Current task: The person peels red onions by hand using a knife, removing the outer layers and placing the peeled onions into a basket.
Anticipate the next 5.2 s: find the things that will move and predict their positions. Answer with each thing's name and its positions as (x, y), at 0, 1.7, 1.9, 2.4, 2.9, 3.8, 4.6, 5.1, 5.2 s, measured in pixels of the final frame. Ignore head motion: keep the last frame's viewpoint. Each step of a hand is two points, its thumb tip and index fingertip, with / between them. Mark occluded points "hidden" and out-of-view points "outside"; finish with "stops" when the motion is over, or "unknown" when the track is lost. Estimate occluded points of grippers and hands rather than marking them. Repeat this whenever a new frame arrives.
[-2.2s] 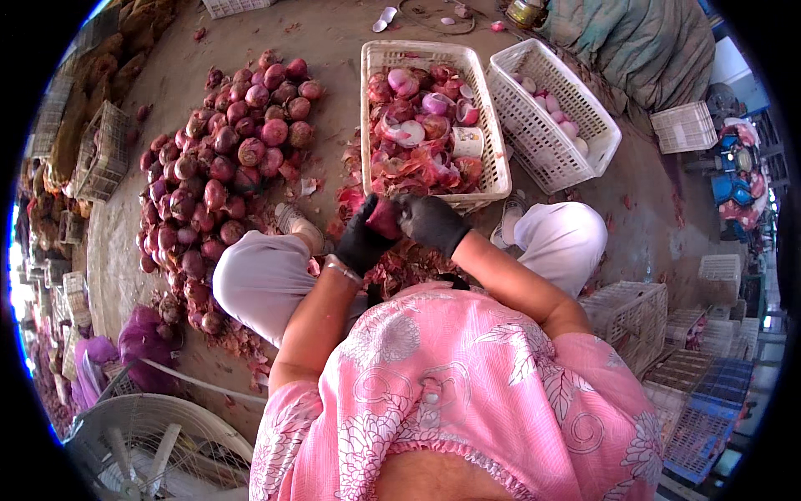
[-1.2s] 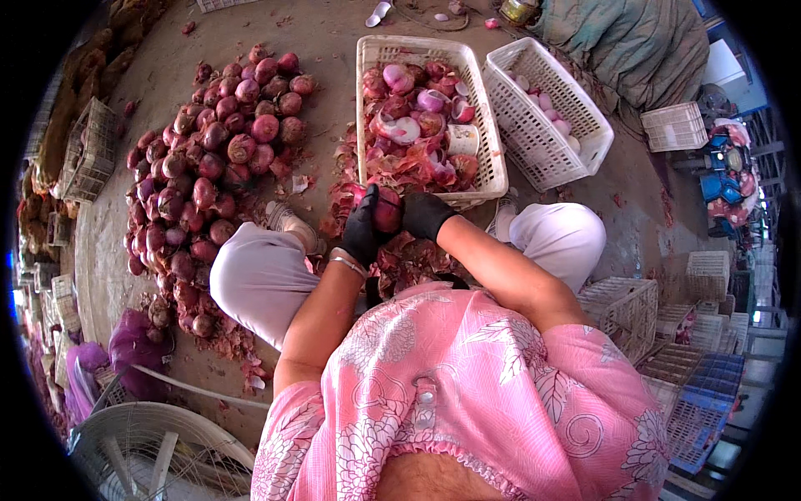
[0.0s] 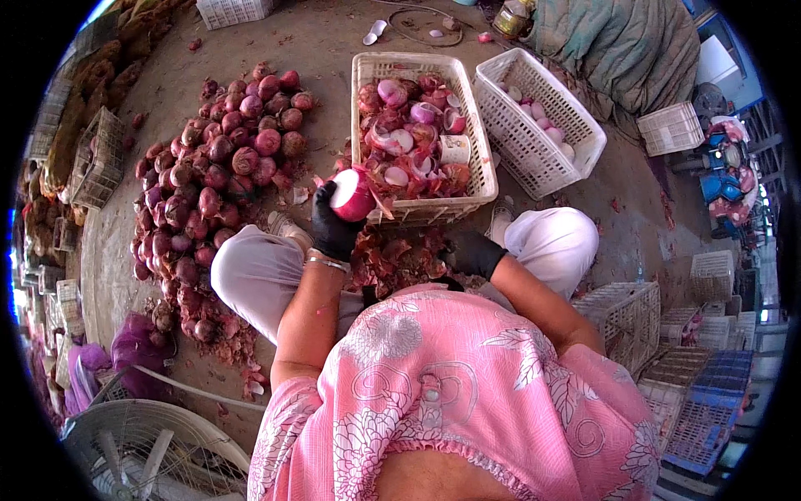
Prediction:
red onion: (352, 195) (405, 208) (410, 205) (419, 216) (434, 218) (455, 191) (469, 182) (502, 156) (551, 128)
knife: hidden hidden hidden (431, 181) (451, 177) (488, 178) (499, 187) hidden hidden
outer layer of onion peel: hidden hidden hidden hidden (417, 178) (407, 190) (398, 193) hidden hidden
left hand: (328, 183)/(346, 175) (392, 202)/(406, 194) (396, 203)/(413, 191) (400, 189)/(428, 193) (404, 173)/(432, 177) (392, 171)/(408, 169) (380, 165)/(397, 170) (348, 88)/(349, 86) (270, 101)/(278, 98)
right hand: (438, 256)/(430, 238) (414, 221)/(412, 217) (435, 206)/(434, 202) (424, 219)/(418, 193) (445, 224)/(436, 198) (468, 189)/(454, 186) (484, 178)/(470, 181) (514, 158)/(505, 165) (547, 145)/(534, 140)

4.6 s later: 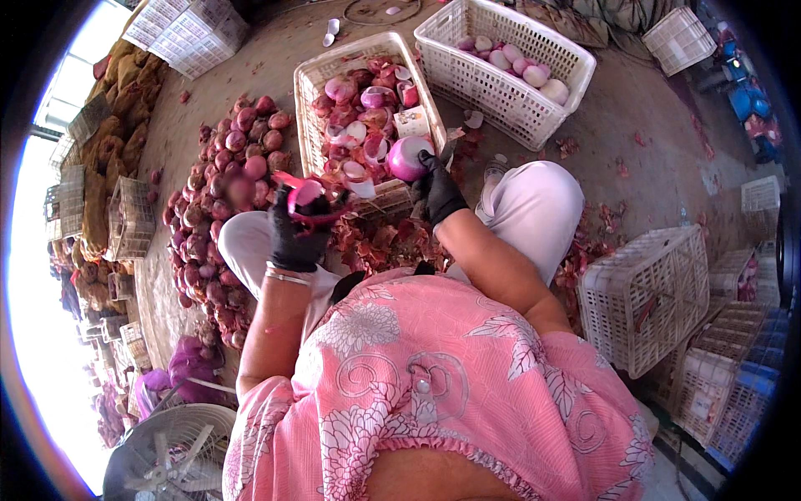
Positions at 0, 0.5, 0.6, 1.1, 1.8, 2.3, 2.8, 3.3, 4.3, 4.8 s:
red onion: (409, 158) (428, 120) (467, 68) hidden hidden hidden hidden hidden hidden hidden
knife: (446, 153) hidden hidden hidden hidden hidden hidden (401, 181) (383, 189) (374, 194)
red onion: hidden hidden hidden hidden hidden (249, 293) (172, 268) (322, 214) (349, 213) (322, 211)
left hand: (281, 182)/(300, 181) (255, 121)/(262, 116) (208, 156)/(216, 149) (304, 333)/(300, 333) (329, 294)/(310, 295) (235, 298)/(244, 281) (155, 280)/(163, 253) (308, 204)/(315, 211) (326, 210)/(339, 200) (304, 199)/(317, 185)
right hand: (423, 149)/(413, 156) (440, 118)/(437, 128) (469, 89)/(455, 90) (392, 181)/(398, 175) (405, 174)/(412, 168) (393, 171)/(401, 169) (391, 176)/(389, 171) (401, 197)/(401, 213) (362, 221)/(366, 214) (390, 201)/(396, 195)

